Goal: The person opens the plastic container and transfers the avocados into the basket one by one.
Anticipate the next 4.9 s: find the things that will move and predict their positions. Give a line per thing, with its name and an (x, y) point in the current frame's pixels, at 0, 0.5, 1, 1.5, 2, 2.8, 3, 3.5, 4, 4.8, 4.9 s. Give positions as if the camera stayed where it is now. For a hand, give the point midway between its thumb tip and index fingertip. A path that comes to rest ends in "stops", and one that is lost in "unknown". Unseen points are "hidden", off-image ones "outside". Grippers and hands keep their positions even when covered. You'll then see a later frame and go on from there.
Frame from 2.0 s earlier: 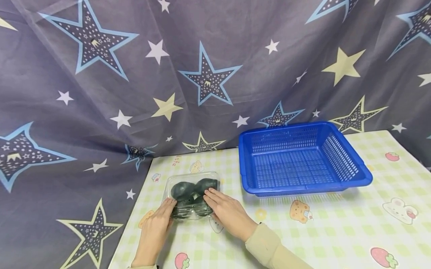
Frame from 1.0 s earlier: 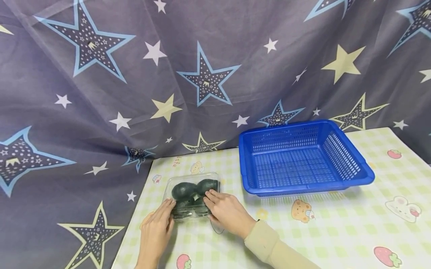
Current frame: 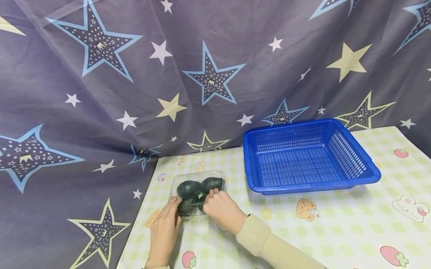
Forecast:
left hand: (175, 205) (174, 205) (173, 202) (173, 194) (168, 189) (158, 183) (158, 179) (155, 170) (153, 167) (164, 188) (166, 190)
right hand: (204, 197) (204, 199) (204, 198) (206, 189) (209, 184) (208, 174) (209, 171) (211, 164) (210, 163) (209, 178) (209, 179)

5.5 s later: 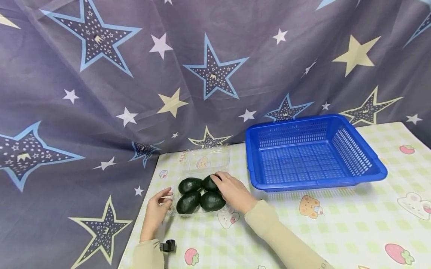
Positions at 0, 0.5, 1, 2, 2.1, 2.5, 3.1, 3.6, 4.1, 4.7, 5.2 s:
dark green avocado: (212, 183) (211, 183) (211, 183) (211, 178) (212, 176) (221, 169) (242, 156) (265, 157) (273, 166) (274, 172) hidden
right hand: (210, 182) (205, 183) (206, 181) (205, 177) (206, 175) (215, 168) (236, 155) (256, 157) (265, 164) (265, 167) (245, 164)

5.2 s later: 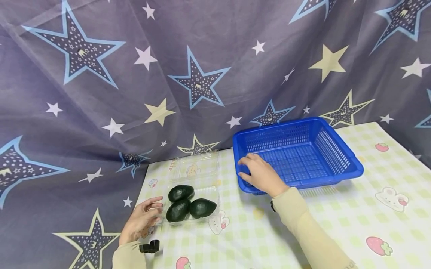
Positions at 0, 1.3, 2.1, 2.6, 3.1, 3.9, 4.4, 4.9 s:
dark green avocado: (202, 208) (202, 208) (198, 208) (198, 208) (196, 202) (200, 184) (212, 170) (228, 163)
right hand: (233, 168) (195, 195) (188, 208) (187, 209) (186, 201) (190, 183) (201, 167) (217, 161)

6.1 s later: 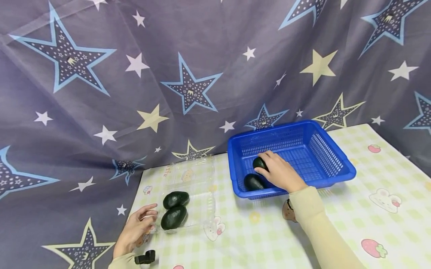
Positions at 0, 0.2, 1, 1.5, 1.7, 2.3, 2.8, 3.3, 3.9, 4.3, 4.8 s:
dark green avocado: (262, 164) (267, 165) (275, 176) (280, 176) stops
right hand: (249, 161) (254, 161) (264, 171) (256, 158) (247, 157) (222, 164) (206, 172) (194, 183) (175, 202) (172, 208) (171, 212)

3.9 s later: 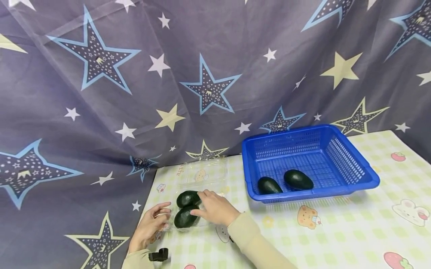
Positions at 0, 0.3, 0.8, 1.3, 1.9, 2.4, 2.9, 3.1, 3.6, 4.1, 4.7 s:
dark green avocado: (187, 217) (187, 216) (187, 217) (186, 218) (186, 218) (185, 217) (190, 209) (194, 203) (203, 189) (216, 177) (234, 167)
right hand: (190, 201) (187, 206) (185, 211) (181, 214) (177, 216) (176, 215) (182, 206) (185, 202) (195, 188) (208, 177) (226, 164)

